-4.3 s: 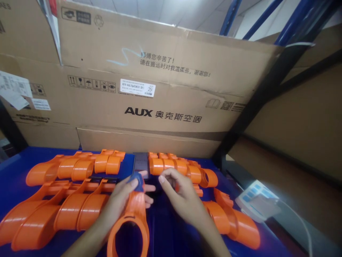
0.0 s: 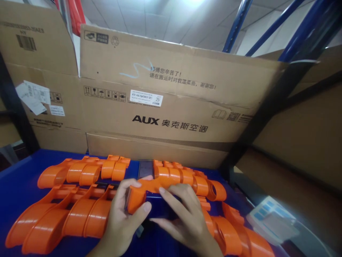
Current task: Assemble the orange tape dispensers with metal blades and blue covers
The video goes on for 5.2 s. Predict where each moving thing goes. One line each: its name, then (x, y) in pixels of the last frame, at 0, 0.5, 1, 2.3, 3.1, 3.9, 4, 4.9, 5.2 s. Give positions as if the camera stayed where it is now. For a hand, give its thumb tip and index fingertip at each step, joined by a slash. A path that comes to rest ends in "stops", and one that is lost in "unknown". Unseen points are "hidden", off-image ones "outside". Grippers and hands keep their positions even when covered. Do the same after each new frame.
orange tape dispenser body: (147, 191) (149, 197) (157, 189) (136, 171) (131, 169) stops
orange tape dispenser body: (120, 169) (120, 169) (120, 169) hidden (117, 171) (157, 190) (168, 211) (138, 195) (138, 194)
large blue plastic cover: (160, 206) (167, 207) (178, 183) hidden hidden hidden hidden hidden hidden
left hand: (146, 201)/(138, 186) (151, 219)/(140, 177) (152, 209)/(142, 170) (143, 168)/(136, 162) (121, 168)/(132, 155) (145, 208)/(175, 183) (152, 229)/(187, 205) (130, 170)/(141, 175) (129, 168)/(140, 174)
right hand: (155, 216)/(162, 188) (162, 223)/(173, 184) (192, 192)/(173, 174) (210, 191)/(178, 190) (213, 191)/(180, 191) (183, 178)/(179, 166) (183, 177)/(177, 167) (148, 250)/(152, 253) (141, 253)/(144, 252)

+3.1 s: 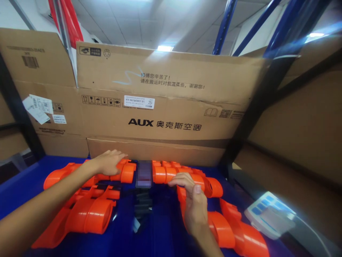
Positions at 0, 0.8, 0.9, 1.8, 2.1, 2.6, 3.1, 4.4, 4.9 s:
orange tape dispenser body: (116, 171) (148, 185) (158, 203) (132, 193) (132, 193) (133, 193) (133, 194) (134, 195) (138, 200)
left hand: (120, 169)/(130, 157) (138, 202)/(164, 178) (144, 221)/(174, 197) (124, 168)/(135, 173) (124, 167)/(135, 172) (124, 166)/(135, 171) (126, 167)/(136, 172) (126, 168)/(135, 173) (132, 173)/(139, 177)
right hand: (198, 183)/(170, 185) (175, 174)/(172, 163) (174, 173)/(170, 165) (142, 241)/(146, 244) (137, 246)/(141, 245) (140, 235)/(138, 236) (146, 219)/(141, 223) (146, 211)/(142, 213) (166, 182)/(166, 189)

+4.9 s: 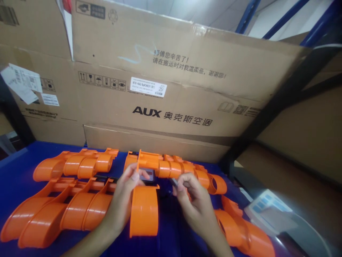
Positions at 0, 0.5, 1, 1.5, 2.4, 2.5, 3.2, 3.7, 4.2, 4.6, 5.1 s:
orange tape dispenser body: (144, 200) (148, 211) (149, 214) (150, 212) (136, 215) (134, 214) (136, 217) (144, 218) (150, 220) (153, 223) (145, 220)
serrated metal blade: (175, 182) (175, 177) (173, 178) (164, 170) (146, 168) (146, 168) (148, 171) (151, 173) (151, 176) (157, 179) (149, 173)
black roller: hidden hidden hidden hidden hidden hidden hidden (177, 177) (163, 183) (159, 185) (149, 178)
left hand: (140, 170)/(146, 174) (146, 184)/(144, 167) (149, 185)/(146, 170) (144, 181)/(141, 166) (139, 176)/(135, 165) (138, 175)/(135, 165) (141, 177)/(136, 166) (146, 182)/(141, 169) (150, 187)/(146, 173) (154, 192)/(149, 174) (147, 184)/(141, 171)
right hand: (177, 181)/(176, 189) (172, 174)/(170, 177) (169, 177)/(167, 181) (177, 176)/(172, 173) (174, 184)/(168, 179) (180, 188)/(170, 183) (180, 200)/(174, 198) (181, 184)/(179, 178) (171, 188)/(170, 183) (167, 189)/(164, 183) (174, 207)/(185, 212)

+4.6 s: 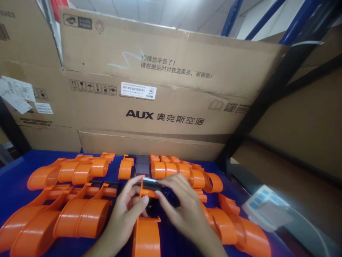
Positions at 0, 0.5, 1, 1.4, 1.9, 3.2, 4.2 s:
orange tape dispenser body: (146, 224) (139, 222) (137, 223) (139, 224) (146, 232) (136, 225) (134, 220)
serrated metal blade: (151, 181) (143, 175) (143, 174) (145, 176) (157, 192) (140, 176) (139, 173)
black roller: (151, 186) (142, 180) (142, 180) (145, 181) (156, 199) (140, 182) (138, 178)
left hand: (147, 193)/(143, 176) (140, 186)/(135, 173) (139, 186)/(135, 174) (143, 188)/(139, 174) (153, 207)/(153, 189) (138, 186)/(137, 175) (137, 183)/(136, 174)
right hand: (160, 189)/(156, 184) (168, 208)/(178, 211) (171, 207)/(179, 216) (170, 194)/(179, 207) (173, 180)/(180, 194) (186, 191)/(180, 186) (160, 188)/(153, 184)

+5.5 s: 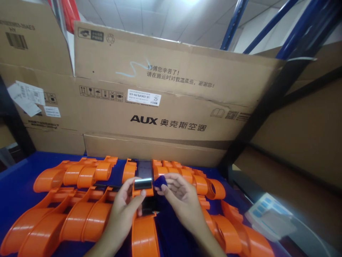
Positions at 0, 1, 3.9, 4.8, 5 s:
orange tape dispenser body: (144, 223) (143, 225) (149, 232) (162, 208) (161, 209)
large blue plastic cover: hidden hidden (161, 197) (166, 191) (166, 191)
small blue plastic cap: (160, 183) (157, 195) (142, 191) (143, 196) (144, 197)
left hand: (147, 188)/(144, 180) (148, 191)/(145, 180) (144, 190)/(152, 180) (147, 196)/(139, 176) (147, 197)/(139, 176)
right hand: (161, 184)/(164, 178) (159, 198)/(162, 205) (165, 188)/(160, 175) (165, 195)/(162, 180) (165, 194)/(162, 180)

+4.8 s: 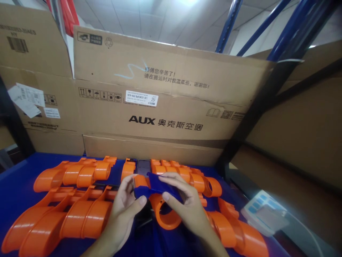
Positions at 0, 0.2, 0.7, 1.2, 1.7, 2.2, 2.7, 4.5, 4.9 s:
orange tape dispenser body: (159, 203) (158, 204) (157, 203) (143, 191) (145, 187) (143, 192) (156, 196) (117, 175) (117, 175)
orange tape dispenser body: (103, 170) (103, 170) (103, 170) (103, 170) (103, 170) (103, 170) (103, 170) (103, 163) (111, 155)
large blue plastic cover: (163, 187) (163, 187) (163, 187) (162, 192) (157, 199) (165, 198) (172, 177) hidden hidden
left hand: (145, 192)/(137, 174) (145, 193)/(137, 173) (144, 192)/(137, 174) (138, 198)/(133, 172) (142, 196)/(133, 181) (148, 212)/(137, 174) (157, 227)/(146, 185) (103, 172)/(113, 154) (112, 171)/(122, 150)
right hand: (162, 191)/(159, 177) (162, 189)/(159, 177) (162, 191)/(158, 178) (156, 204)/(161, 177) (156, 207)/(159, 184) (161, 215)/(169, 178) (184, 192)/(162, 175) (194, 189)/(168, 185) (170, 187)/(164, 181)

